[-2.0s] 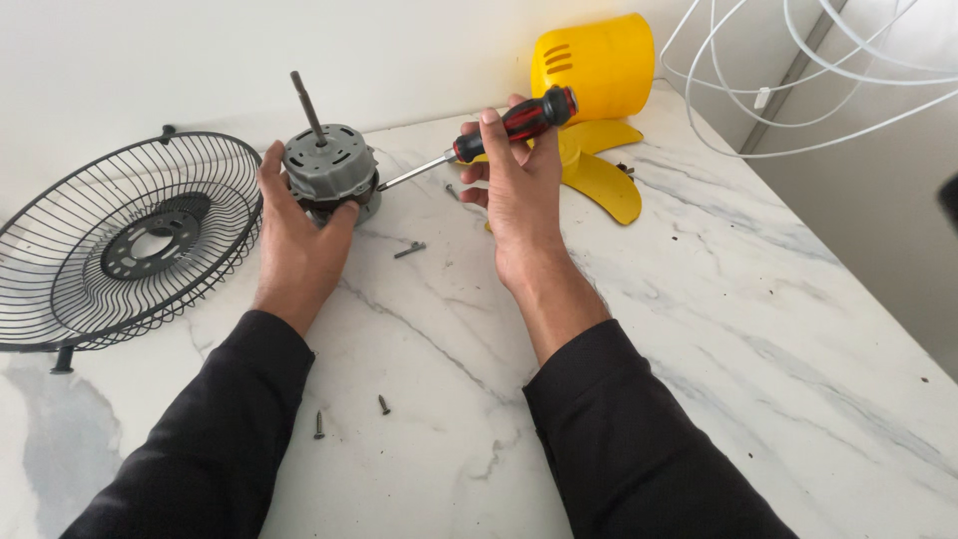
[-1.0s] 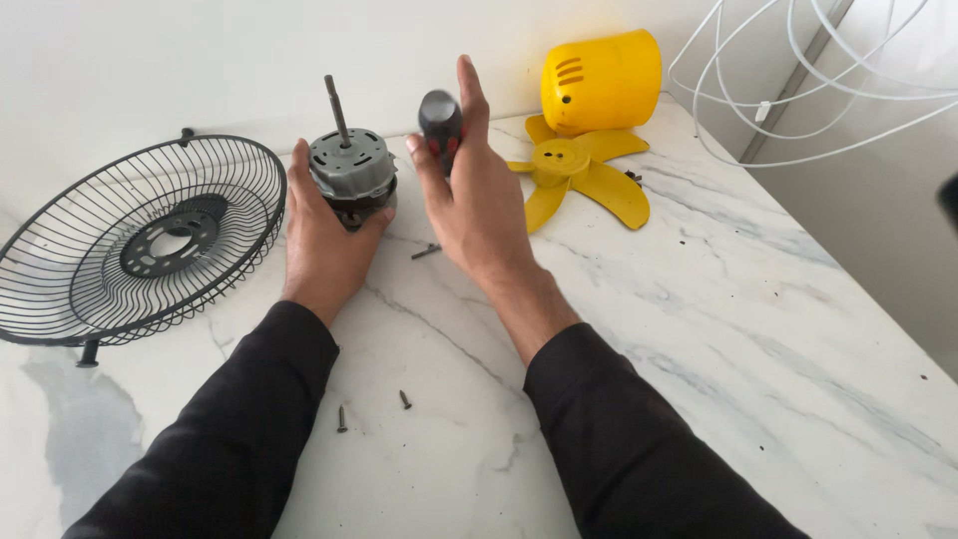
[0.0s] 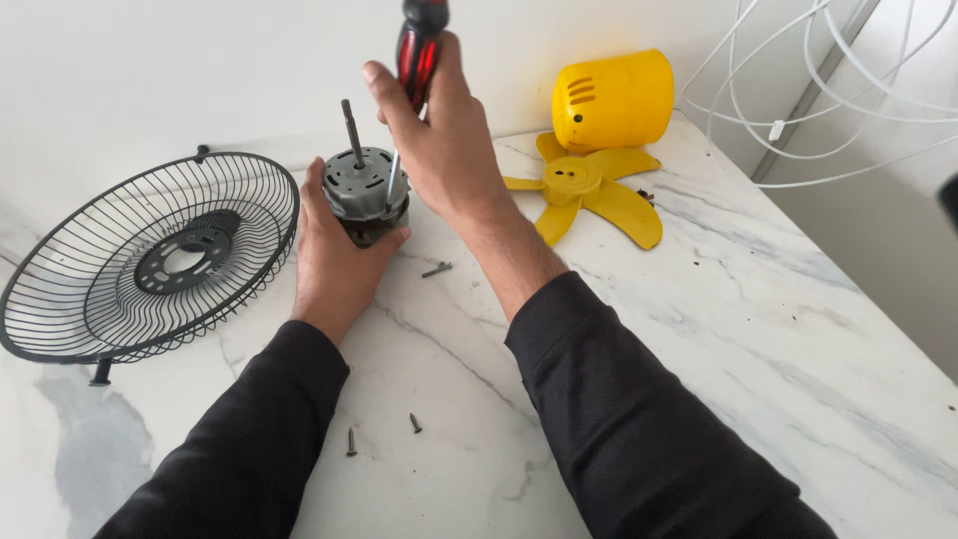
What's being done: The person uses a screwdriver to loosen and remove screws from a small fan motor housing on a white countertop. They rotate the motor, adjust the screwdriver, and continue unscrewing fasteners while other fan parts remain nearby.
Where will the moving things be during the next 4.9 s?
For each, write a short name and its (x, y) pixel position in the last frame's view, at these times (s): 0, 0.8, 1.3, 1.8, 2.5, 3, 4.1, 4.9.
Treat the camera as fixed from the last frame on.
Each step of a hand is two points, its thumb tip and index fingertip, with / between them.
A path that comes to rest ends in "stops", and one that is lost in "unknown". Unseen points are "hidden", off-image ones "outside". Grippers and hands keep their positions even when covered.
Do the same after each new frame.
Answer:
red and black screwdriver: (415, 78) (357, 83) (336, 90) (363, 84) (357, 85) (365, 85) (373, 74) (365, 84)
right hand: (367, 73)/(405, 62) (323, 102)/(362, 74) (314, 111)/(329, 84) (346, 109)/(362, 101) (352, 111)/(359, 103) (358, 114)/(367, 107) (366, 104)/(369, 100) (353, 113)/(367, 108)

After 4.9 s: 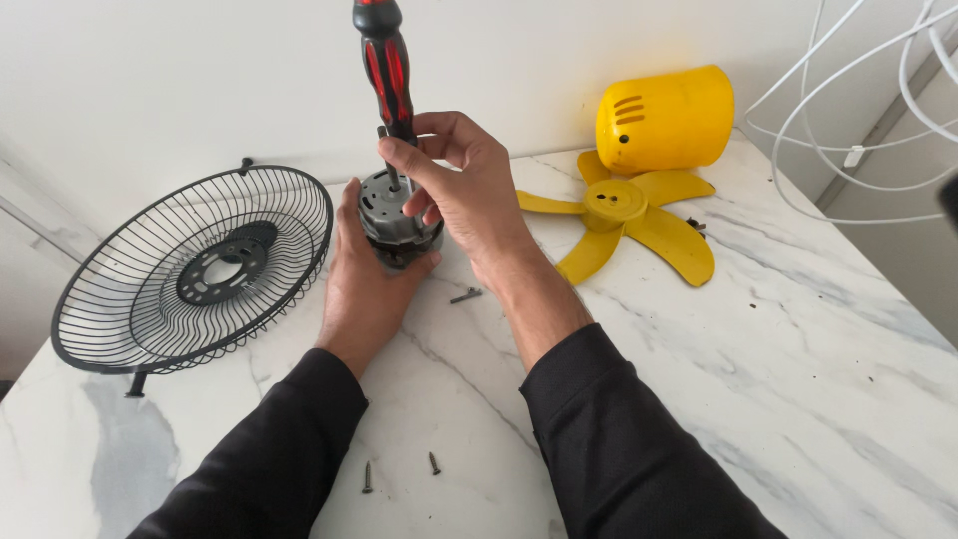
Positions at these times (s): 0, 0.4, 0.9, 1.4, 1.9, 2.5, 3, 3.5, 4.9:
red and black screwdriver: (397, 114) (412, 114) (418, 106) (408, 112) (413, 117) (413, 117) (423, 120) (434, 126) (499, 105)
gray metal fan motor: (397, 216) (399, 215) (404, 214) (412, 213) (414, 212) (417, 212) (418, 211) (411, 208) (423, 204)
left hand: (437, 257)/(347, 179) (436, 257)/(348, 181) (440, 253)/(352, 179) (451, 256)/(367, 187) (450, 256)/(370, 183) (454, 254)/(372, 176) (454, 255)/(371, 175) (421, 254)/(362, 176) (415, 250)/(382, 198)
right hand: (382, 146)/(399, 136) (386, 140)/(400, 140) (401, 135)/(417, 127) (394, 142)/(403, 135) (395, 146)/(412, 125) (402, 141)/(419, 128) (404, 147)/(409, 139) (404, 154)/(431, 124) (464, 100)/(487, 81)

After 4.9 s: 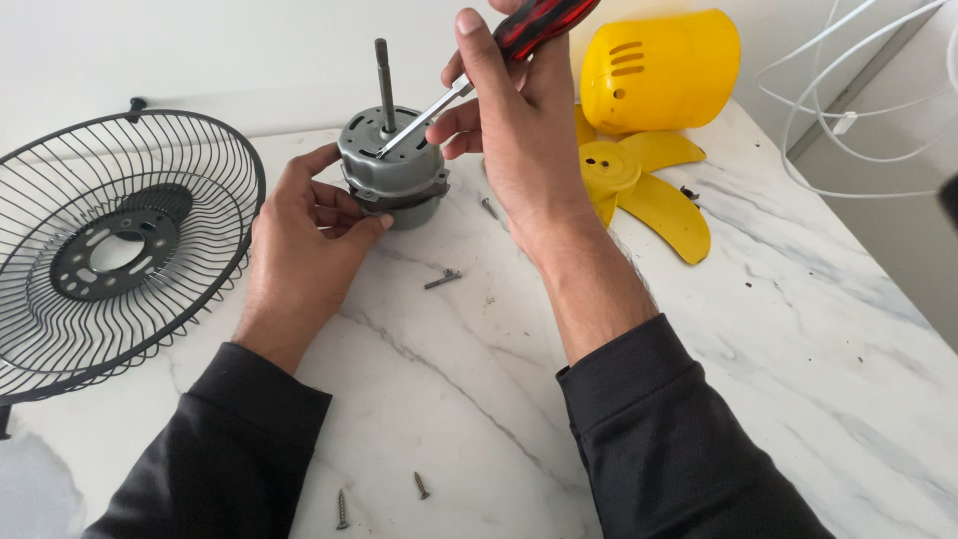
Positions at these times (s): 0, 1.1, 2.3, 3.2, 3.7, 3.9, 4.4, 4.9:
red and black screwdriver: (512, 42) (501, 26) (431, 52) (396, 41) (376, 33) (381, 21) (399, 28) (427, 22)
gray metal fan motor: (394, 166) (397, 168) (380, 169) (382, 171) (384, 175) (388, 175) (397, 169) (423, 165)
left hand: (384, 224)/(339, 155) (374, 225)/(340, 158) (386, 226)/(346, 155) (384, 226)/(346, 154) (387, 226)/(347, 153) (389, 228)/(352, 156) (413, 232)/(356, 159) (439, 225)/(377, 163)
right hand: (473, 29)/(492, 8) (448, 11)/outside (367, 34)/outside (337, 69)/outside (348, 65)/outside (355, 57)/(393, 20) (358, 61)/(387, 16) (402, 53)/(422, 6)

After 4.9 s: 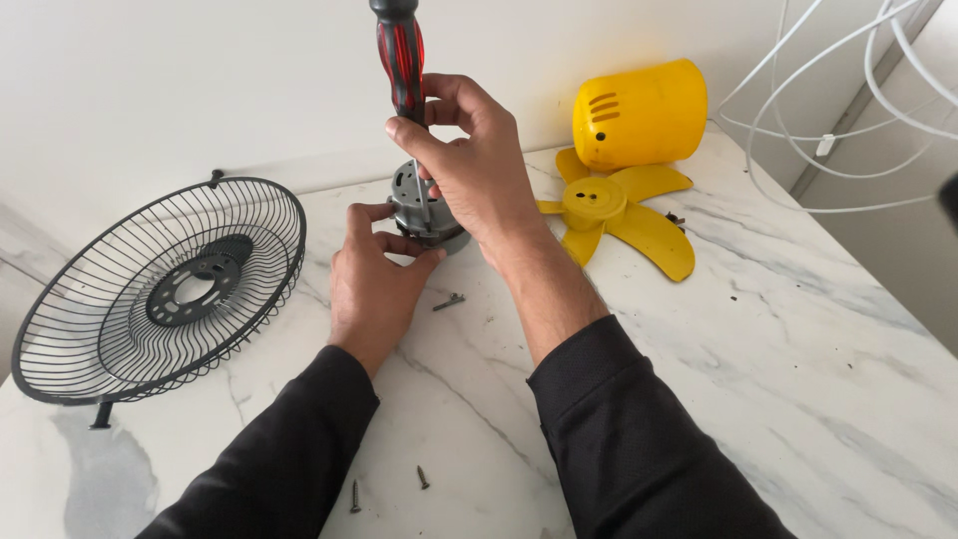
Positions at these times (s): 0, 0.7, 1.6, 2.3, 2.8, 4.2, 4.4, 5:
left hand: (439, 255)/(387, 209) (435, 257)/(392, 209) (432, 256)/(393, 205) (436, 257)/(388, 204) (431, 252)/(392, 202) (425, 250)/(392, 205) stops
right hand: (388, 127)/(406, 88) (371, 141)/(398, 114) (383, 126)/(394, 93) (385, 124)/(410, 80) (379, 121)/(399, 92) (379, 128)/(406, 98) (377, 127)/(401, 101) (374, 122)/(391, 98)

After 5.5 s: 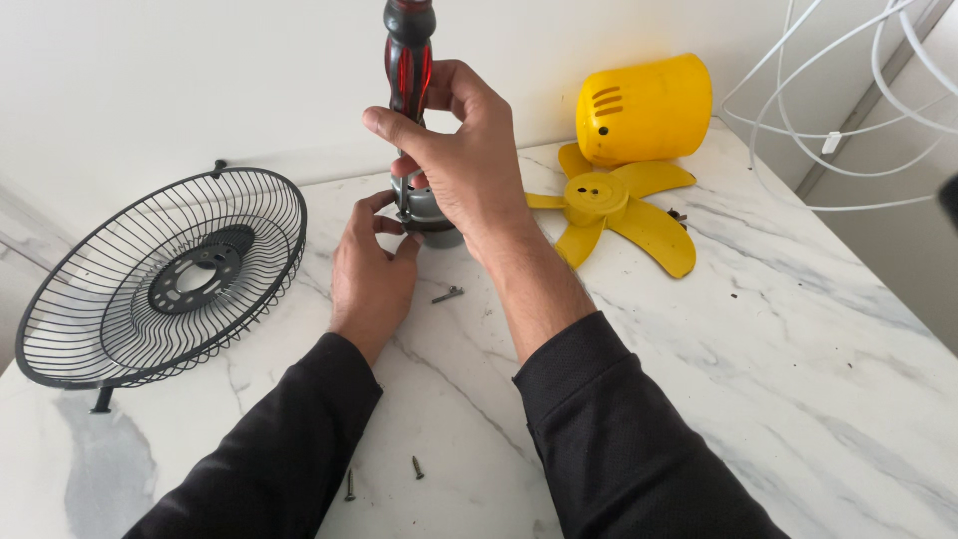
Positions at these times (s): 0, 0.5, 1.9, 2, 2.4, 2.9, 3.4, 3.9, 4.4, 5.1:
right hand: (368, 115)/(397, 89) (372, 112)/(412, 81) (364, 116)/(394, 83) (369, 107)/(392, 77) (364, 114)/(403, 61) (374, 106)/(387, 74) (367, 107)/(400, 77) (363, 110)/(386, 82) (366, 101)/(400, 75) (364, 104)/(398, 81)

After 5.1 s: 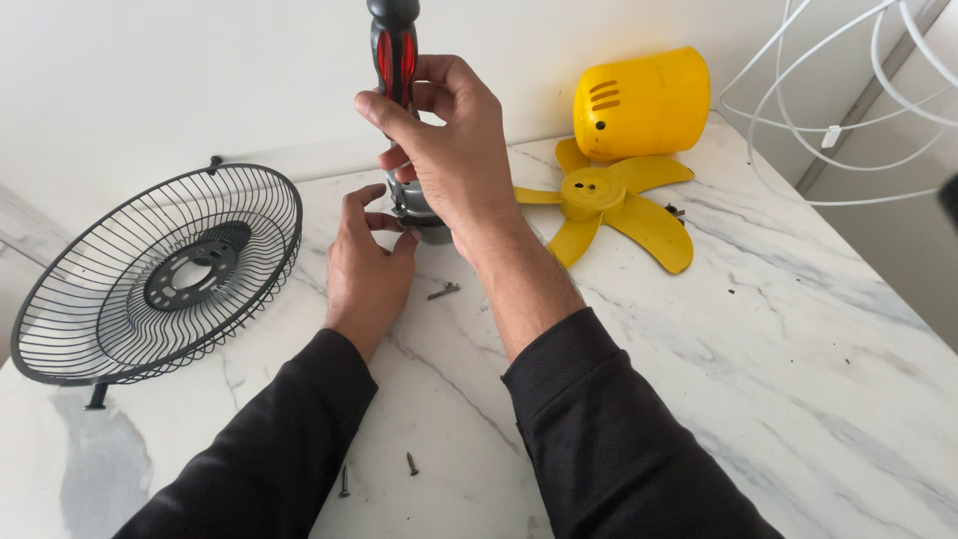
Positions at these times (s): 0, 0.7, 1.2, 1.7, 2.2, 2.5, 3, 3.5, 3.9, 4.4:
red and black screwdriver: (395, 90) (390, 80) (396, 91) (399, 91) (402, 86) (433, 103) (470, 149) (478, 163) (481, 165) (483, 170)
right hand: (357, 101)/(392, 78) (369, 93)/(394, 70) (358, 101)/(385, 81) (374, 102)/(405, 75) (382, 95)/(401, 80) (414, 102)/(424, 109) (434, 158)/(466, 153) (425, 174)/(468, 168) (426, 171)/(471, 173) (429, 170)/(474, 178)

